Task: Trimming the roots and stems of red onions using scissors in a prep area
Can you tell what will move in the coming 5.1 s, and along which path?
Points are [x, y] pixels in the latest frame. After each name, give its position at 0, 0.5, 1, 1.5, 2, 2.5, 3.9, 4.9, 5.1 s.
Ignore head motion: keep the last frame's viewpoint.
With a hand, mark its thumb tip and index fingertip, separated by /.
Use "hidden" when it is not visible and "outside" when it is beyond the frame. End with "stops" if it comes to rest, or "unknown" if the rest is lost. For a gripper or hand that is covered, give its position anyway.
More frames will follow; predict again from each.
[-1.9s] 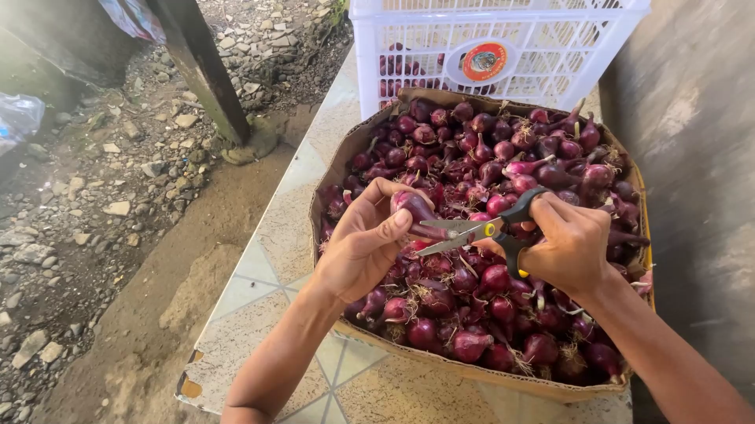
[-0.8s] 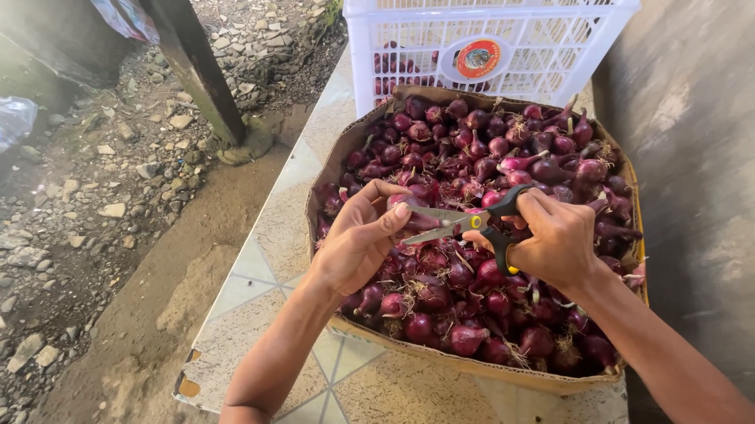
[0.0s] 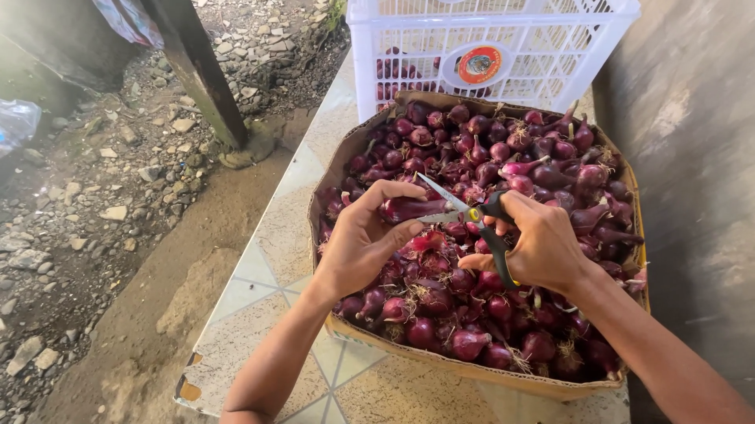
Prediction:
elongated red onion: [406, 210] [405, 218] [403, 219] [402, 211] [414, 231] [417, 224] [412, 208] [409, 219] [409, 212]
left hand: [423, 228]/[423, 193] [433, 232]/[422, 208] [431, 232]/[412, 195] [424, 232]/[421, 200] [444, 245]/[432, 223] [436, 239]/[427, 221] [402, 206]/[414, 186] [400, 197]/[417, 196] [398, 196]/[418, 194]
right hand: [464, 264]/[492, 227] [463, 252]/[497, 224] [467, 241]/[505, 227] [473, 239]/[508, 224] [463, 251]/[502, 225] [489, 228]/[509, 235] [470, 242]/[500, 222] [469, 237]/[526, 229] [463, 240]/[514, 228]

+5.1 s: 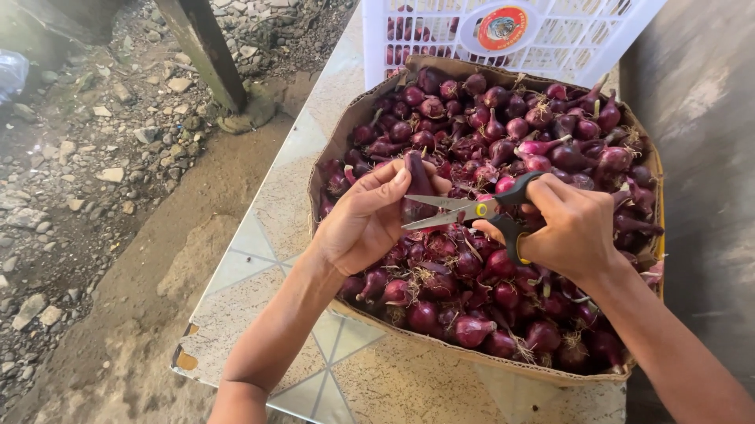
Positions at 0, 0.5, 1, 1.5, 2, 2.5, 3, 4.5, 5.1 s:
left hand: [408, 174]/[430, 172] [406, 183]/[400, 180] [402, 177]/[398, 185] [403, 177]/[397, 186] [402, 176]/[400, 189] [403, 179]/[399, 187] [402, 181]/[395, 186] [401, 168]/[422, 167] [402, 172]/[425, 168]
right hand: [474, 222]/[530, 212] [475, 221]/[526, 213] [474, 223]/[528, 211] [513, 195]/[542, 216] [479, 219]/[537, 214] [475, 226]/[532, 220] [487, 213]/[537, 222] [515, 199]/[528, 206] [537, 197]/[541, 211]

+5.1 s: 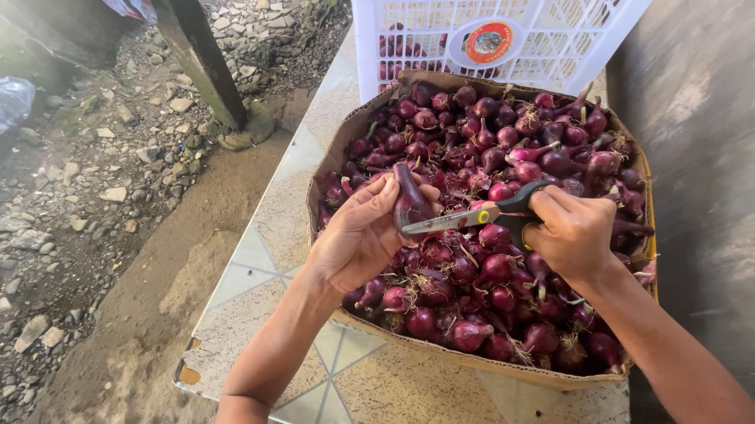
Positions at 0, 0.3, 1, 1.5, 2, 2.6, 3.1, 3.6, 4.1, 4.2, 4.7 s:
black-handled scissors: [484, 216] [476, 221] [480, 217] [533, 186] [537, 165] [573, 132] [550, 134] [528, 144] [496, 175] [486, 185] [486, 200]
elongated red onion: [410, 205] [408, 205] [413, 203] outside hidden hidden hidden hidden hidden hidden hidden
red onion: hidden hidden hidden hidden hidden hidden hidden [448, 163] [424, 184] [420, 192] [419, 200]
left hand: [394, 182]/[417, 178] [391, 179]/[415, 174] [390, 178]/[416, 187] [414, 2]/outside unknown
right hand: [528, 203]/[533, 217] [510, 201]/[518, 211] [523, 198]/[528, 208] [555, 171]/[569, 190] [538, 165]/[570, 178] [554, 147]/[586, 168] [535, 156]/[567, 169] [522, 166]/[562, 180] [529, 187]/[541, 192] [527, 194]/[540, 200] [528, 200]/[538, 210]

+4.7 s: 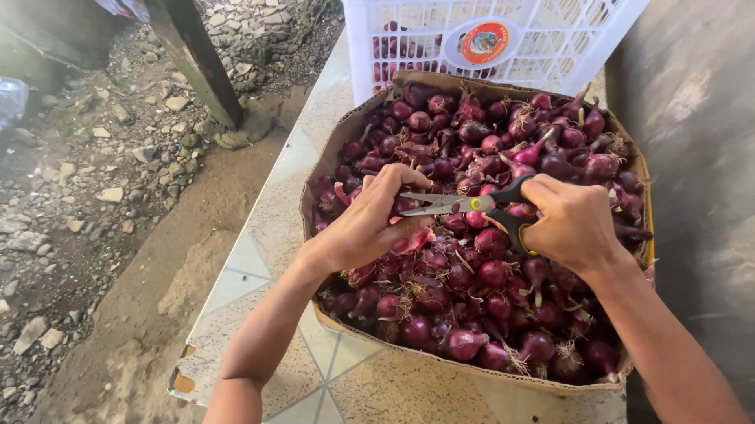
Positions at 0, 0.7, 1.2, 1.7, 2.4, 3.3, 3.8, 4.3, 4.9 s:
black-handled scissors: [477, 204] [476, 209] [470, 211] [468, 218] [466, 220] [473, 220] [470, 219] [492, 197] [474, 218]
red onion: [407, 206] [395, 224] [399, 220] [403, 229] [401, 228] [408, 230] [403, 228] [407, 218] [408, 229]
left hand: [430, 227]/[424, 192] [426, 224]/[424, 215] [423, 226]/[423, 199] [426, 242]/[431, 215] [427, 241]/[426, 220] [434, 248]/[436, 210] [429, 239]/[429, 218] [433, 249]/[421, 199] [423, 243]/[431, 203]
right hand: [519, 204]/[529, 214] [527, 200]/[541, 223] [489, 210]/[514, 215] [487, 213]/[519, 223] [491, 209]/[520, 222] [490, 208]/[526, 217] [504, 205]/[536, 222] [494, 201]/[535, 202] [517, 204]/[523, 217]

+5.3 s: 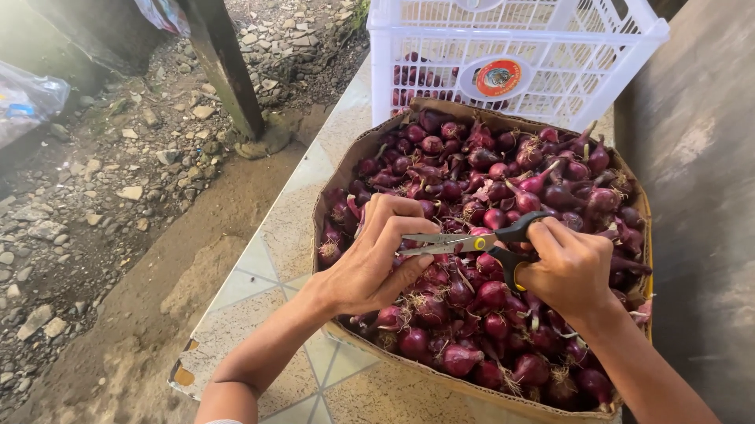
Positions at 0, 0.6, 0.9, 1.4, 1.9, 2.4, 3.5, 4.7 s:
black-handled scissors: [480, 243] [483, 237] [490, 233] [498, 218] [492, 222] [493, 223] [480, 234] [468, 244]
red onion: [408, 247] [409, 239] [406, 222] [403, 211] [401, 210] [401, 213] [414, 232] [416, 245]
left hand: [429, 256]/[438, 226] [426, 252]/[434, 230] [419, 240]/[426, 207] [414, 235]/[414, 198] [411, 231]/[403, 197] [414, 233]/[407, 200] [420, 235]/[439, 223] [446, 258]/[454, 229]
right hand: [521, 235]/[529, 247] [536, 231]/[541, 246] [546, 229]/[547, 244] [492, 229]/[536, 228] [485, 233]/[540, 245] [522, 220]/[544, 243] [479, 257]/[507, 247] [469, 275]/[500, 257]

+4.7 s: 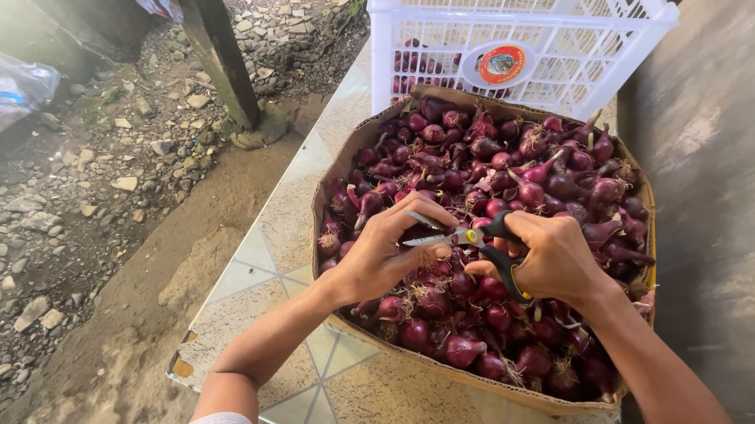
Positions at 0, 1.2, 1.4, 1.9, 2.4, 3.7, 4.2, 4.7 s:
black-handled scissors: [471, 236] [472, 233] [485, 224] [481, 218] [502, 201] [530, 186] [541, 177] [522, 177]
red onion: [420, 237] [412, 235] [415, 223] [417, 222] [409, 210] hidden hidden hidden
small red onion: hidden hidden hidden hidden hidden hidden [435, 155] [416, 166]
left hand: [451, 250]/[458, 220] [444, 241]/[451, 219] [441, 239]/[446, 209] [434, 233]/[436, 215] [430, 224]/[430, 199] unknown
right hand: [472, 267]/[504, 249] [480, 246]/[510, 251] [481, 247]/[517, 248] [482, 240]/[519, 236] [499, 224]/[532, 228] [517, 203]/[555, 216] [522, 195]/[554, 206] [511, 203]/[544, 207]

